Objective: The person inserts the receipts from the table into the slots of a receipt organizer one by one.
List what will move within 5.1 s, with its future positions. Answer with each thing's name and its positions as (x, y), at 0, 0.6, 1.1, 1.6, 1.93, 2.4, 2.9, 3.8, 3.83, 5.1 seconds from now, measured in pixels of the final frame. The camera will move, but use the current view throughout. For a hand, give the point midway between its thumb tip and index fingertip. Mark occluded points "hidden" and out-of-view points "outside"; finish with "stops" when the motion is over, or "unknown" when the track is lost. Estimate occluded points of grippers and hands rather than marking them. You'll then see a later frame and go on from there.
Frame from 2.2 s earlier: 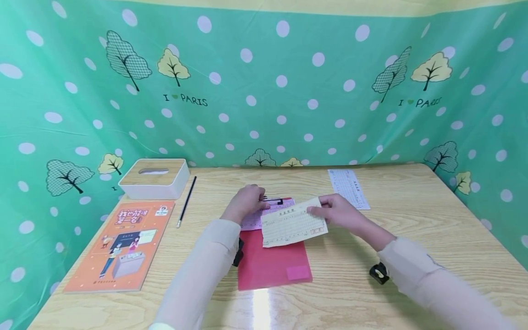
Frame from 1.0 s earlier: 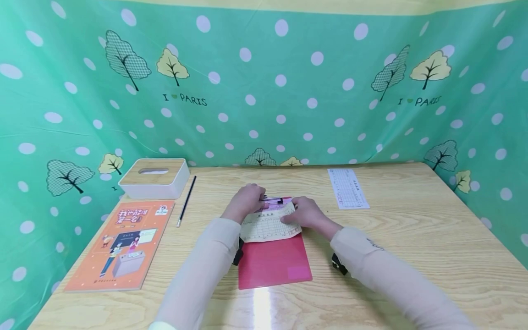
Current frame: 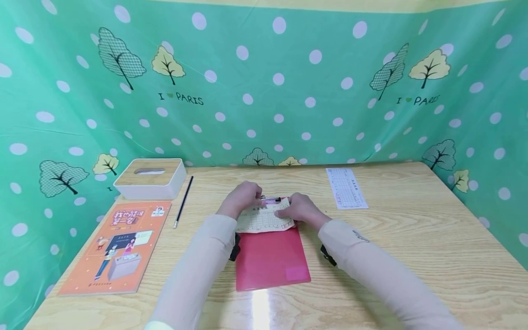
right hand: (279, 214) (279, 212) (280, 211) (280, 211) (281, 212) (280, 213) (280, 213) (281, 213) (281, 213) (302, 203)

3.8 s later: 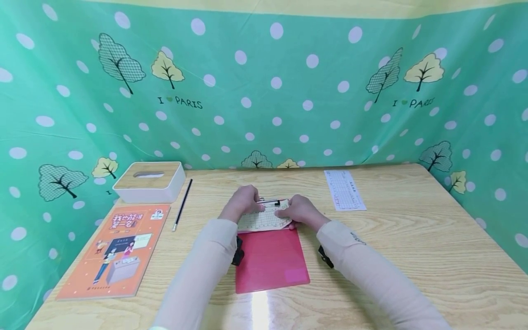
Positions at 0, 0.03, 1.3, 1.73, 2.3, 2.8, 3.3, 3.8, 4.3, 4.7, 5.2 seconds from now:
white receipt: (344, 190) (344, 190) (344, 190) (341, 187) (343, 190) (346, 187) (346, 188) (342, 185) (318, 195) (301, 219) (280, 228)
red clipboard: (271, 246) (270, 246) (271, 246) (271, 245) (270, 245) (270, 245) (270, 246) (270, 245) (270, 246) (270, 250) (270, 258)
right hand: (280, 215) (280, 215) (301, 205) (337, 196) (351, 207) (352, 208) (357, 206) (355, 192) (334, 188) (313, 206) (293, 214)

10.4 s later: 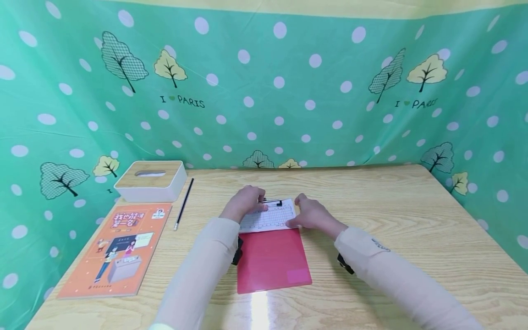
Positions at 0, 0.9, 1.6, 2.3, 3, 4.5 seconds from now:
white receipt: (268, 217) (268, 217) (268, 217) (268, 217) (268, 217) (284, 219)
red clipboard: (273, 246) (273, 246) (273, 246) (274, 246) (274, 246) (294, 247)
left hand: (261, 209) (262, 209) (261, 209) (263, 208) (262, 210) (268, 217)
right hand: (288, 215) (281, 219) (280, 219) (280, 219) (280, 219) (299, 217)

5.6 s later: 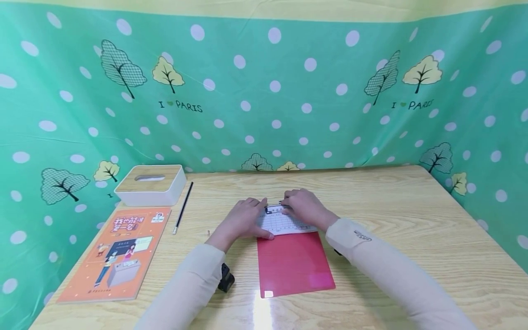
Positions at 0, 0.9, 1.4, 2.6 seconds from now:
white receipt: (284, 221) (284, 221) (285, 218) (286, 210)
red clipboard: (293, 248) (293, 249) (291, 246) (291, 237)
right hand: (279, 211) (296, 226) (302, 238) (302, 227)

